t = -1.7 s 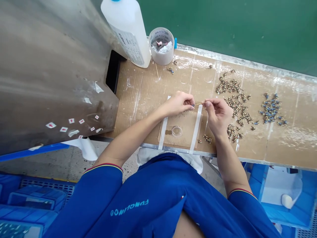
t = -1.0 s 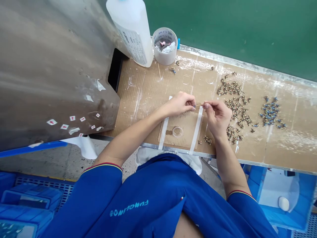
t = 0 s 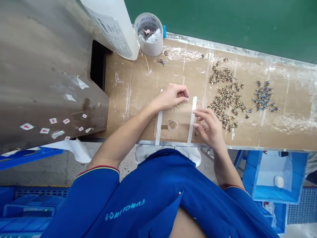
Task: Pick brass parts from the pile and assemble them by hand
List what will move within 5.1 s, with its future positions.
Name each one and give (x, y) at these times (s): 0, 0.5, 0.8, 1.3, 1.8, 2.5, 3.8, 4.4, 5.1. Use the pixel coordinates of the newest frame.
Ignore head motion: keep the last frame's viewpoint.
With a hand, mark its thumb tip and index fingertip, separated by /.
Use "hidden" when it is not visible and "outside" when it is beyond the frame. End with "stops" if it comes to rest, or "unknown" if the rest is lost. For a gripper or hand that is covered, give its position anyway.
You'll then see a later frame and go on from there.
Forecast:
small brass part: (200, 122) (201, 125) (200, 117) (203, 109) (194, 87) (190, 90) (189, 95) (189, 95) (190, 92)
left hand: (187, 101)/(185, 101) (187, 100)/(186, 100) (186, 100)/(185, 100) (185, 96)/(185, 97) (187, 95)/(184, 98) (188, 94)/(184, 97) (186, 98)/(182, 101) (187, 98)/(182, 101) (186, 96)/(182, 99)
right hand: (192, 124)/(189, 116) (202, 125)/(198, 125) (203, 118)/(197, 121) (203, 109)/(201, 111) (193, 86)/(193, 88) (188, 90)/(189, 92) (186, 97)/(190, 100) (187, 97)/(190, 99) (186, 95)/(190, 97)

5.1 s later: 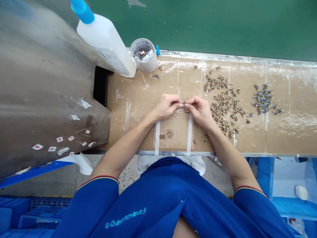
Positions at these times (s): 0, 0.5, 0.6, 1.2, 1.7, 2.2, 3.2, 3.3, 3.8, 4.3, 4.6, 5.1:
right hand: (181, 105)/(185, 107) (181, 105)/(185, 106) (183, 103)/(185, 103) (184, 102)/(186, 104) (183, 103)/(186, 105) (181, 107)/(187, 109) (187, 101)/(188, 104) (187, 102)/(188, 105) (183, 107)/(189, 109) (183, 106)/(188, 109) (185, 105)/(184, 103) (186, 102)/(186, 103)

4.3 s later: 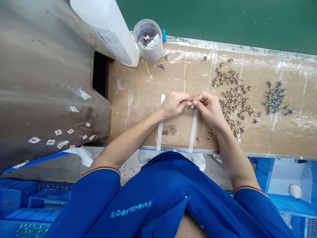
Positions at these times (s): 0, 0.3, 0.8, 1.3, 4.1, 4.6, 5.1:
right hand: (190, 102)/(194, 104) (192, 100)/(190, 98) (193, 97)/(192, 98) (193, 99)/(192, 100) unknown

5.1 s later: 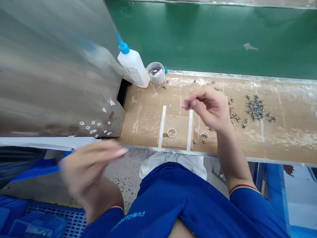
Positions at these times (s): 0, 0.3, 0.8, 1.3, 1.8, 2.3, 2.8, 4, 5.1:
thin wooden toothpick: (172, 132) (172, 132) (173, 130) (170, 133) (173, 131) (170, 134) (172, 130) (184, 108) (172, 131)
right hand: (190, 102)/(183, 107) (187, 103)/(186, 105) (171, 131)/(172, 131) (169, 134)/(168, 132) (171, 128)/(172, 131) (169, 131)/(169, 135) (171, 127)/(171, 131) (183, 106)/(183, 109) (172, 132)/(169, 133)

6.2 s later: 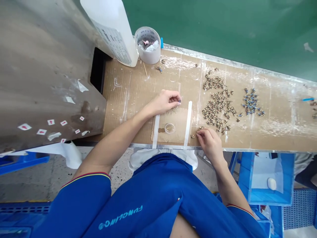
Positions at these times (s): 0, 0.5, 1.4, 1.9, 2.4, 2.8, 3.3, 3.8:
small brass part: (197, 134) (205, 111) (183, 93) (182, 96) stops
right hand: (199, 133)/(196, 134) (206, 113)/(203, 114) (182, 92)/(182, 94) (180, 95)/(181, 97) (179, 97)/(181, 101) (179, 97)/(181, 100) (177, 101)/(181, 104) (180, 97)/(182, 100)

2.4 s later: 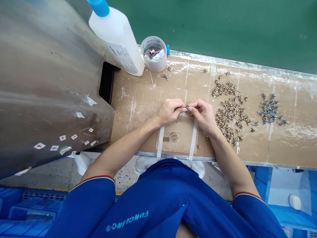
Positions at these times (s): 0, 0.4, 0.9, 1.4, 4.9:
left hand: (186, 108)/(182, 113) (186, 108)/(181, 113) (185, 111)/(180, 115) (186, 109)/(183, 114) (87, 224)/(61, 216)
right hand: (185, 107)/(187, 109) (186, 107)/(188, 108) (183, 111)/(187, 113) (186, 107)/(189, 108) (195, 113)/(196, 116)

